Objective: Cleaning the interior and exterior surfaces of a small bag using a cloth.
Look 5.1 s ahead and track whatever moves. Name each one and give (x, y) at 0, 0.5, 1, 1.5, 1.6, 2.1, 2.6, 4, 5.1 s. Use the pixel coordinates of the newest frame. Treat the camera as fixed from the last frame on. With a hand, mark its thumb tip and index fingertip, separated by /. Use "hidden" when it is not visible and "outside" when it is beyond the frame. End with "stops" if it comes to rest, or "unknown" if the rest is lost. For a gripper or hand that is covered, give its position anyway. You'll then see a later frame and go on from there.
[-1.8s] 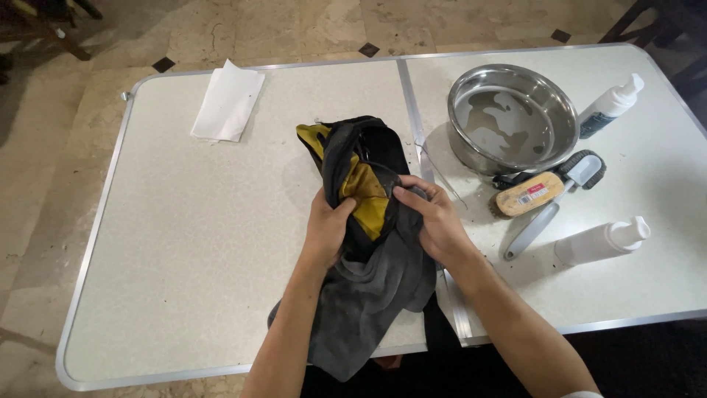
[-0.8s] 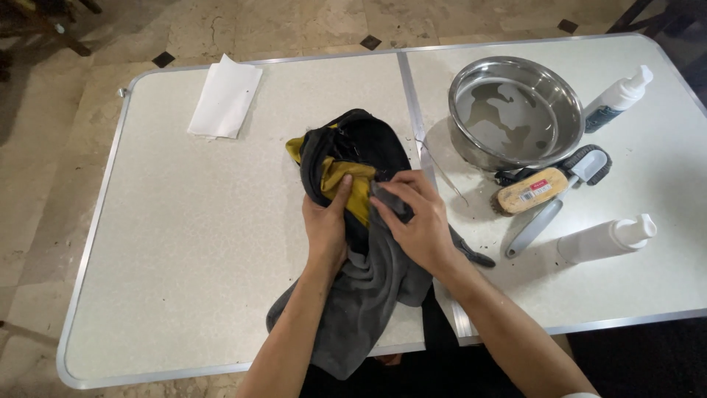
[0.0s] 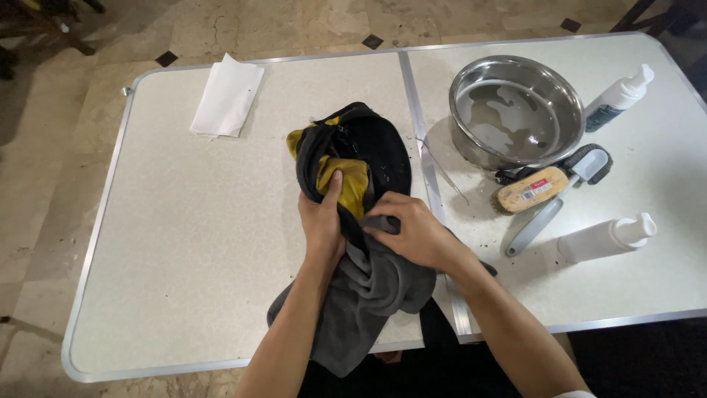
dark gray cloth: (362, 290) (364, 289) (368, 287) (371, 280) (371, 275) (367, 275) (371, 275) (373, 285) (375, 282)
left hand: (339, 170)/(329, 163) (341, 170)/(327, 163) (346, 193)/(332, 170) (340, 209)/(336, 180) (345, 212)/(341, 186) (349, 200)/(341, 180) (362, 212)/(364, 196) (370, 214)/(374, 201) (373, 201)/(374, 190)
right hand: (367, 228)/(363, 218) (374, 232)/(367, 226) (376, 199)/(379, 195) (428, 157)/(431, 168) (423, 163)/(429, 167) (401, 174)/(407, 163) (405, 179)/(407, 169) (378, 197)/(377, 184) (388, 192)/(384, 180)

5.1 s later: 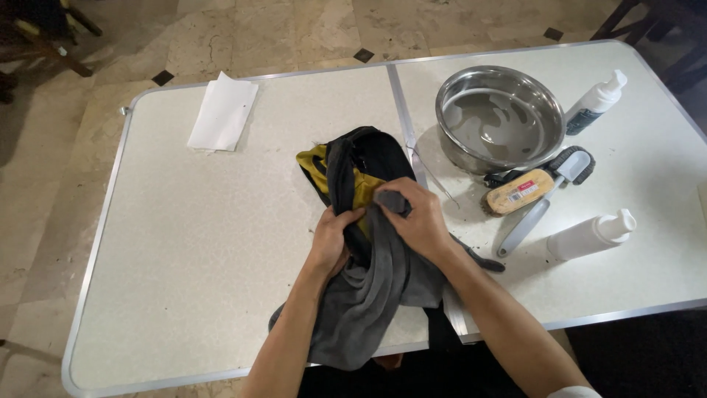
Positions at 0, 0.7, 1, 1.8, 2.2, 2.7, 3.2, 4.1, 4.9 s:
small black and yellow bag: (353, 177) (354, 178) (356, 182) (353, 185) (348, 186) (349, 185) (344, 183) (339, 215) (343, 205)
dark gray cloth: (368, 285) (373, 285) (375, 277) (365, 284) (344, 338) stops
left hand: (366, 210)/(367, 198) (363, 204)/(365, 195) (358, 202)/(358, 194) (338, 185)/(336, 187) (316, 189)/(330, 177) (319, 179)/(280, 179) (331, 171)/(328, 170) (303, 182)/(308, 183) (333, 237)/(335, 227)
right hand: (379, 199)/(376, 189) (388, 199)/(385, 187) (400, 198)/(401, 177) (373, 208)/(373, 204) (367, 213)/(375, 196) (377, 206)/(368, 197) (379, 199)/(383, 185) (391, 198)/(389, 162) (394, 191)/(385, 174)

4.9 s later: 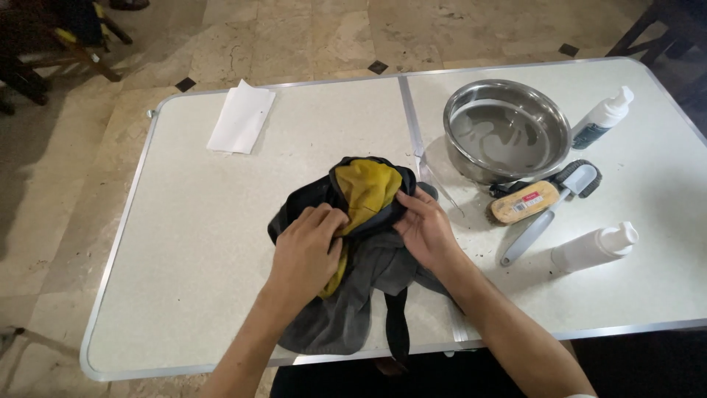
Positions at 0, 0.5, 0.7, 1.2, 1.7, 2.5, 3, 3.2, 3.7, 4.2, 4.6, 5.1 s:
small black and yellow bag: (351, 208) (349, 209) (356, 219) (349, 200) (369, 223) (363, 219) (359, 230) (330, 231) (301, 232) (292, 220) (317, 224) (316, 234)
left hand: (340, 237)/(343, 228) (332, 222)/(325, 196) (372, 284)/(363, 228) (309, 228)/(321, 241) (356, 266)/(372, 239) (356, 223)/(342, 217) (359, 285)/(343, 258) (311, 261)/(298, 258) (291, 271)/(250, 238) (257, 227)/(215, 222) (283, 232)/(265, 215) (290, 255)/(282, 266)
right hand: (401, 196)/(393, 179) (353, 260)/(355, 215) (365, 237)/(375, 206) (374, 227)/(394, 228) (401, 217)/(396, 220) (359, 245)/(375, 210) (401, 210)/(396, 228) (360, 202)/(352, 200) (342, 206)/(335, 186) (325, 191)/(331, 187) (346, 181)/(355, 185) (347, 239)/(352, 233)

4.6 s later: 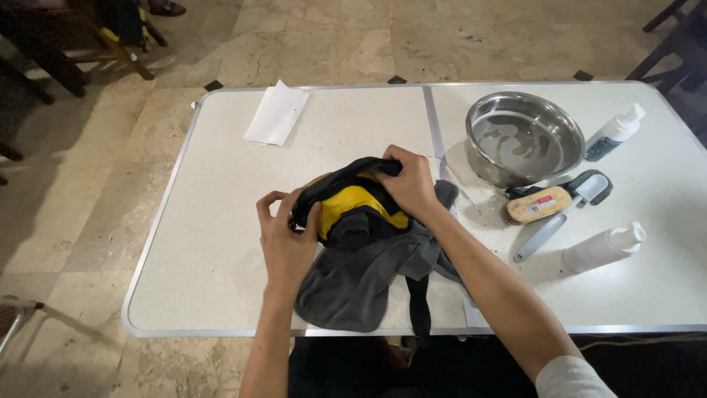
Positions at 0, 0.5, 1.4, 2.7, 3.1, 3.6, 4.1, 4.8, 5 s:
small black and yellow bag: (348, 205) (346, 214) (360, 187) (356, 198) (356, 193) (371, 183) (389, 190) (393, 210) (395, 208)
left hand: (319, 207)/(304, 191) (319, 234)/(313, 241) (327, 187)/(318, 180) (324, 196)/(316, 202) (319, 201)/(334, 202) (330, 207)/(345, 208) (358, 216)/(332, 201) (378, 207)/(375, 175) (365, 192)/(367, 183)
right hand: (375, 169)/(383, 174) (374, 220)/(379, 215) (391, 184)/(383, 156) (397, 241)/(408, 227) (373, 213)/(381, 205) (411, 179)/(408, 174) (426, 170)/(419, 172) (410, 164)/(406, 185) (419, 153)/(414, 176)

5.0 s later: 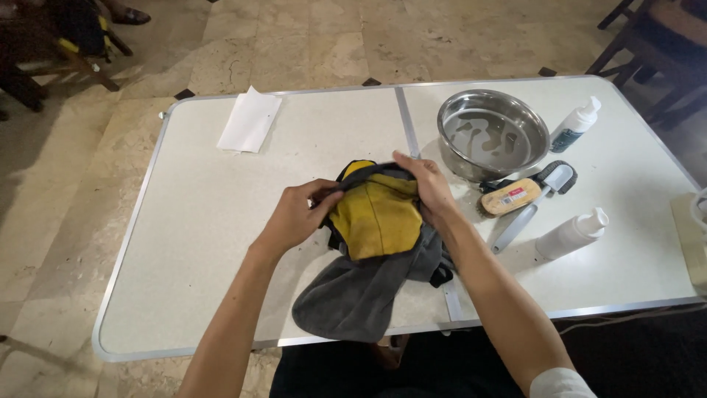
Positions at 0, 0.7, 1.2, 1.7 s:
small black and yellow bag: (373, 210) (321, 167) (346, 200) (346, 217)
dark gray cloth: (359, 287) (371, 268) (403, 268) (398, 281)
left hand: (342, 196)/(344, 187) (289, 196)/(284, 163) (334, 216)/(322, 192) (337, 219)/(313, 192)
right hand: (393, 154)/(390, 177) (423, 214)/(427, 197) (455, 178)/(452, 195) (365, 226)/(367, 215)

